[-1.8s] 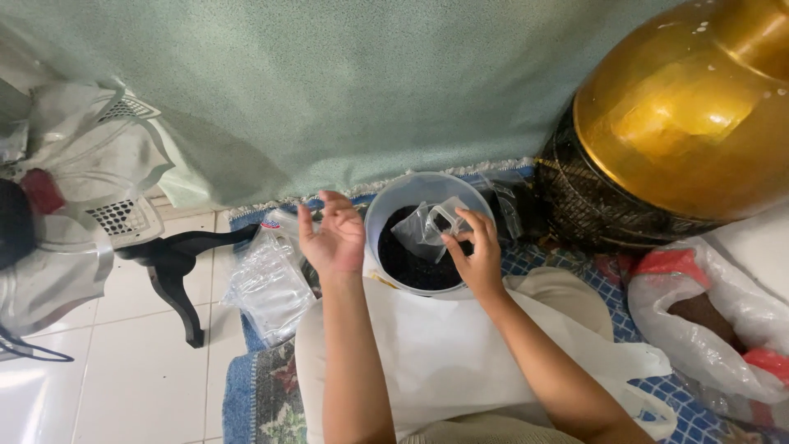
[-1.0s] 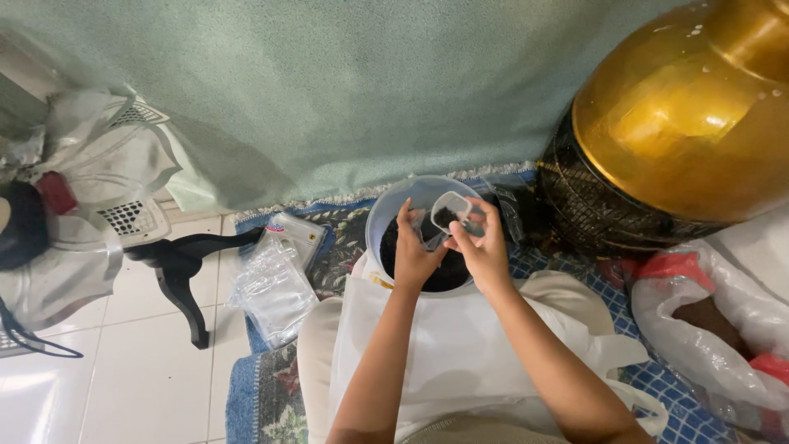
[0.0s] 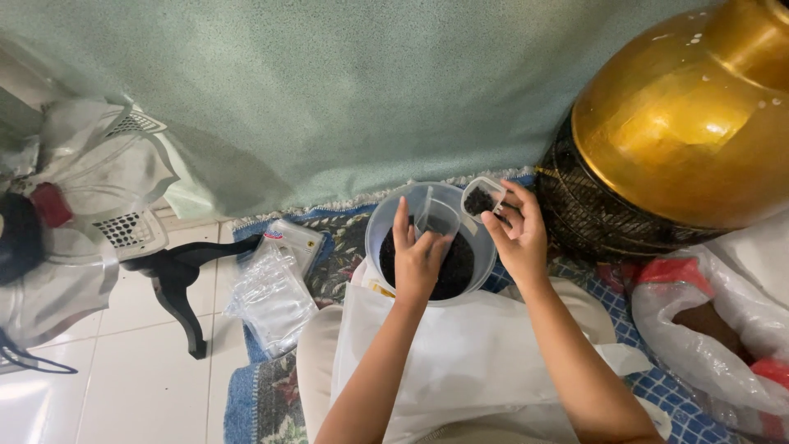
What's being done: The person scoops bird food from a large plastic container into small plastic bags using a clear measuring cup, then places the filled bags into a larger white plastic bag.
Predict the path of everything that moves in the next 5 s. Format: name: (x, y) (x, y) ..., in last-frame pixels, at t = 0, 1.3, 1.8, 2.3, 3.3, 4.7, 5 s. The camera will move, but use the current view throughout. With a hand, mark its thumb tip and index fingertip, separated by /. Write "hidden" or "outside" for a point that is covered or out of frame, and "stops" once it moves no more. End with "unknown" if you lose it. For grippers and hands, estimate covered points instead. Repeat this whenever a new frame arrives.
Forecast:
small clear measuring cup: (482, 199) (455, 194) (455, 195) (455, 195) (461, 193) (451, 241) (452, 243)
small clear zip bag with dark bird food: (436, 222) (436, 223) (437, 224) (437, 223) (440, 223) (422, 231) (422, 232)
left hand: (445, 237)/(442, 241) (453, 262)/(449, 232) (451, 264)/(453, 234) (450, 263)/(454, 235) (448, 259)/(453, 232) (433, 249)/(423, 247) (433, 247)/(424, 249)
right hand: (485, 213)/(503, 184) (455, 205)/(467, 179) (455, 203)/(470, 178) (454, 203)/(469, 177) (460, 204)/(474, 177) (456, 253)/(446, 235) (456, 254)/(446, 236)

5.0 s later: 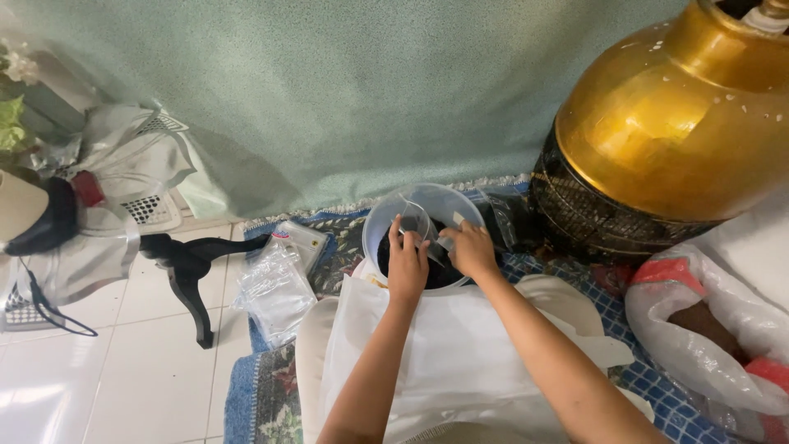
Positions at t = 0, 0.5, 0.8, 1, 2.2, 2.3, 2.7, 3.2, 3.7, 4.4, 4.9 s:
small clear measuring cup: (448, 242) (450, 240) (451, 231) (456, 207) hidden hidden hidden hidden hidden (375, 235) (371, 226)
small clear zip bag with dark bird food: (415, 226) (417, 233) (420, 226) (428, 221) (448, 185) (449, 184) (437, 201) (430, 207) (431, 211) (439, 219) (437, 214)
left hand: (426, 241)/(418, 243) (428, 245)/(419, 251) (435, 245)/(428, 245) (449, 246)/(438, 238) (447, 235)/(438, 202) (449, 236)/(440, 202) (451, 242)/(448, 204) (461, 233)/(461, 197) (452, 238)/(462, 207) (440, 252)/(456, 230) (419, 251)/(425, 228)
right hand: (451, 253)/(442, 236) (455, 248)/(443, 229) (455, 237)/(448, 217) (460, 211)/(456, 189) (422, 198)/(432, 185) (421, 200)/(430, 186) (408, 219)/(415, 202) (395, 241)/(404, 230) (380, 249)/(394, 225) (373, 240)/(386, 234) (370, 228)/(385, 217)

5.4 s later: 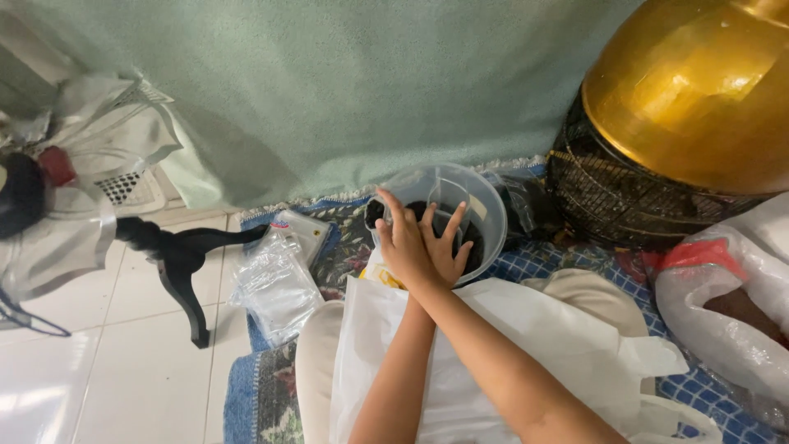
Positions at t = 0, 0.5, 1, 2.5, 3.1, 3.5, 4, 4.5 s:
small clear measuring cup: (377, 213) (381, 234) (462, 177) (507, 189) (503, 184) stops
left hand: (416, 237)/(423, 202) (424, 237)/(431, 199) (470, 230)/(463, 198) (457, 221)/(468, 210) stops
right hand: (380, 231)/(399, 202) (381, 239)/(380, 215) (454, 205)/(468, 164) (503, 215)/(530, 183) (497, 212)/(520, 181) (493, 205)/(519, 181) (492, 207)/(517, 183) (489, 206)/(513, 178)

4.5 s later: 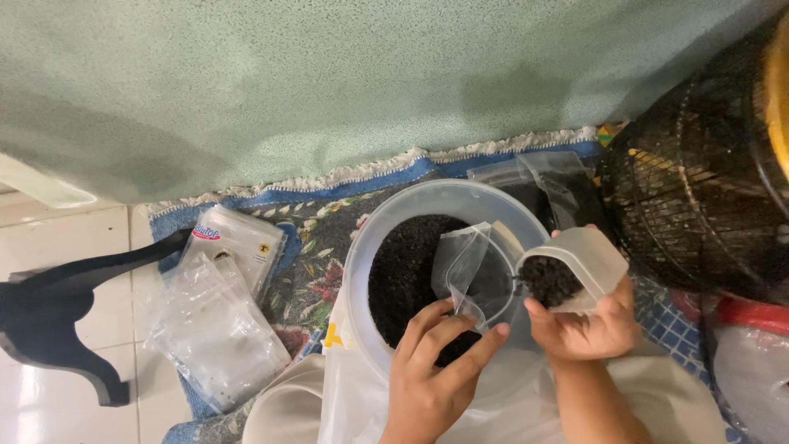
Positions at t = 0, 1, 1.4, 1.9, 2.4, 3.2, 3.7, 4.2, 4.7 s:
small clear measuring cup: (571, 271) (570, 270) (560, 270) (562, 267) (561, 268) (549, 259) (537, 255) (462, 253) (458, 257)
small clear zip bag with dark bird food: (475, 275) (474, 276) (472, 275) (471, 274) (473, 276) (472, 277) (471, 277) (404, 295) (369, 327)
left hand: (477, 344)/(503, 330) (478, 342)/(499, 329) (476, 342)/(497, 328) (476, 342)/(497, 327) (476, 344)/(496, 328) (473, 342)/(494, 325) (468, 338)/(483, 317) (394, 348)/(401, 354) (304, 416)/(240, 406)
right hand: (533, 296)/(601, 295) (530, 292)/(595, 295) (529, 304)/(593, 297) (525, 297)/(585, 286) (524, 299)/(587, 287) (527, 297)/(583, 285) (525, 295)/(581, 282) (466, 261)/(457, 222) (438, 341)/(415, 273)

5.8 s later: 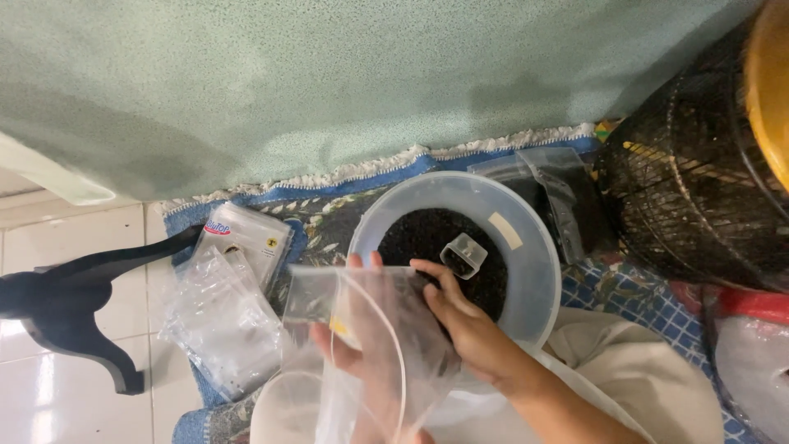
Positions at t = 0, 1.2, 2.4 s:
small clear zip bag with dark bird food: (376, 339) (437, 268) (422, 284)
left hand: (321, 325)/(355, 263) (432, 295)/(406, 275) (413, 287)/(369, 239)
right hand: (432, 282)/(411, 265) (460, 259)/(470, 239) (441, 242)/(440, 210)

